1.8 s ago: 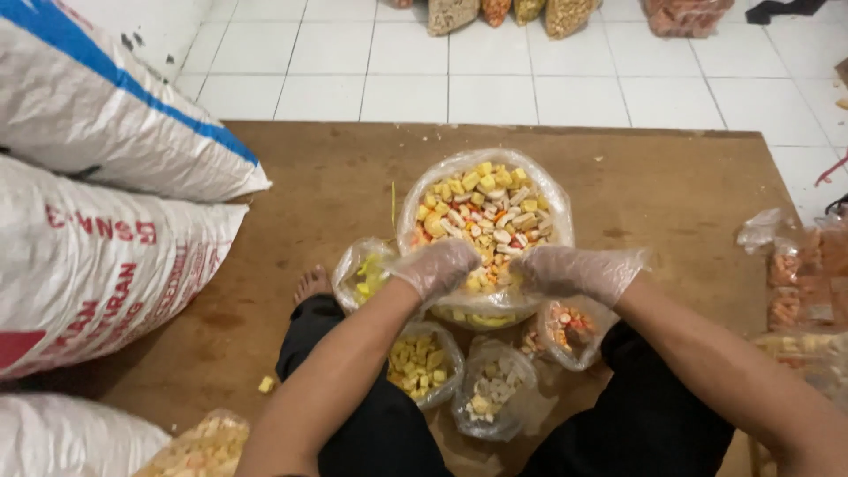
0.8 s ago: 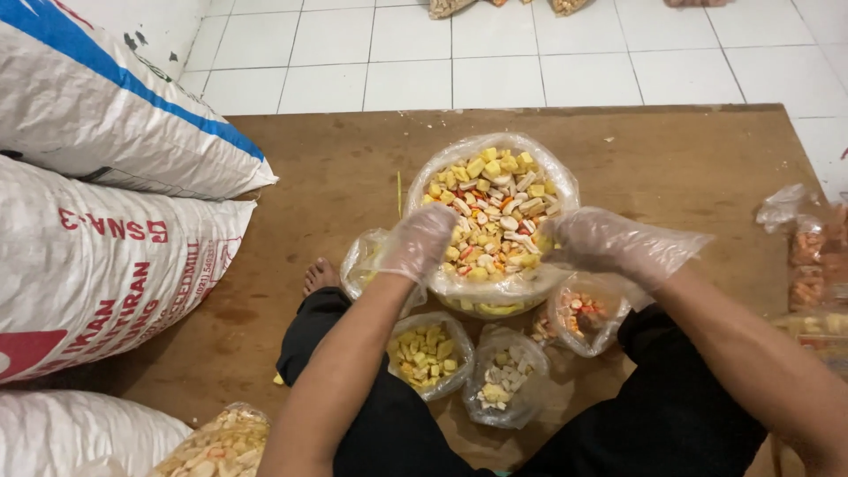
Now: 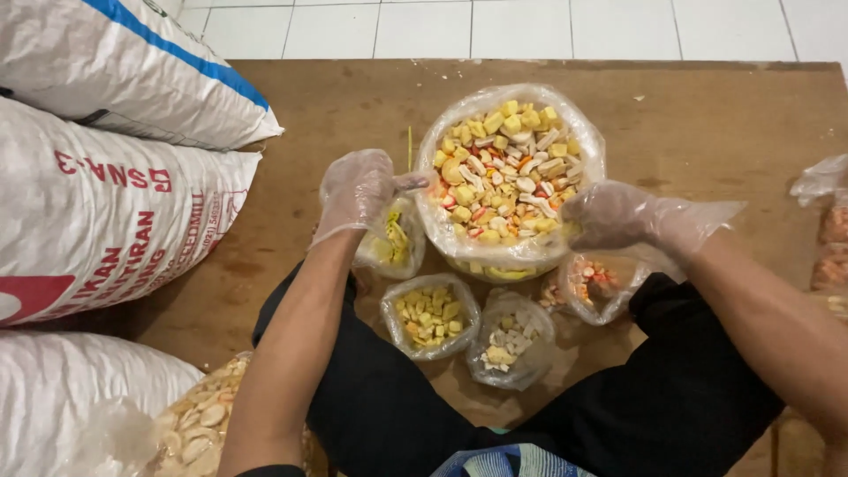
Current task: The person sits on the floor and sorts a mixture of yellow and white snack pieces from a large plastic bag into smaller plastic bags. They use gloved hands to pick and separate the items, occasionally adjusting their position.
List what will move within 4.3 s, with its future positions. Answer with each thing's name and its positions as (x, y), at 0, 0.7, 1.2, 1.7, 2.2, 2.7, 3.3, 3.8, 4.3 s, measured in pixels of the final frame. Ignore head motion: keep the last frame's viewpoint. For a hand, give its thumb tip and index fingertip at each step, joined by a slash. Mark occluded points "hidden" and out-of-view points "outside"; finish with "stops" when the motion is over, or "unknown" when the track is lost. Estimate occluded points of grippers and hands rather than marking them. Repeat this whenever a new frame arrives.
handful of yellow snack cubes: (376, 186) (420, 296) hidden hidden hidden hidden hidden hidden hidden
yellow snack cube: (566, 220) (548, 226) (536, 222) (523, 197) (505, 221) (432, 306) hidden hidden hidden
left hand: (422, 182)/(389, 192) (425, 315)/(421, 292) (485, 277)/(464, 260) (502, 217)/(497, 193) (537, 247)/(512, 240) (423, 331)/(423, 308) (506, 236)/(507, 232) (489, 219)/(484, 230) (490, 213)/(488, 224)
right hand: (572, 255)/(581, 236) (558, 254)/(567, 234) (541, 247)/(545, 226) (521, 230)/(525, 209) (541, 220)/(545, 209) (552, 214)/(553, 203) (535, 217)/(538, 200) (551, 230)/(559, 229) (563, 229)/(566, 226)

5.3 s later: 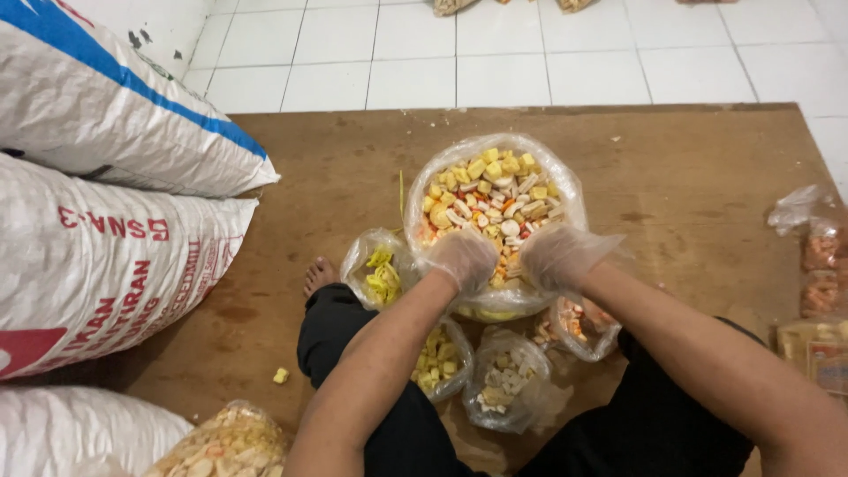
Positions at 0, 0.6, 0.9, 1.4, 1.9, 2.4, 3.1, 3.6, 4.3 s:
left hand: (476, 263)/(473, 272) (472, 266)/(473, 270) (473, 268)/(470, 272) (471, 270)/(467, 272) (475, 259)/(474, 269) (481, 255)/(479, 267) (485, 256)/(483, 266) (483, 259)/(478, 269) (459, 241)/(448, 232)
right hand: (543, 270)/(552, 273) (547, 266)/(550, 268) (544, 266)/(549, 270) (542, 265)/(548, 271) (541, 271)/(549, 270) (531, 253)/(535, 252) (522, 253)/(528, 252) (524, 261)/(530, 261) (522, 230)/(531, 255)

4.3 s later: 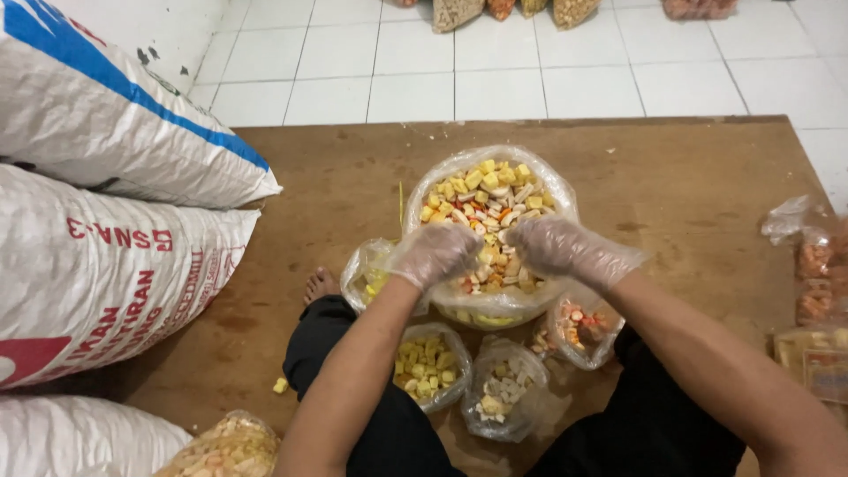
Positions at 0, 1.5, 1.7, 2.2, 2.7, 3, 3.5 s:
handful of yellow snack cubes: (469, 246) (406, 351) (406, 347) (418, 347) hidden hidden hidden
left hand: (457, 251)/(445, 242) (414, 376)/(390, 362) (423, 352)/(403, 343) (413, 362)/(409, 355) (451, 353)/(446, 345) (499, 296)/(484, 305) (511, 231)/(499, 259)
right hand: (517, 239)/(526, 263) (528, 273)/(532, 273) (525, 269)/(525, 270) (528, 269)/(530, 272) (526, 270)/(523, 271) (509, 256)/(495, 254) (493, 244)/(485, 234)

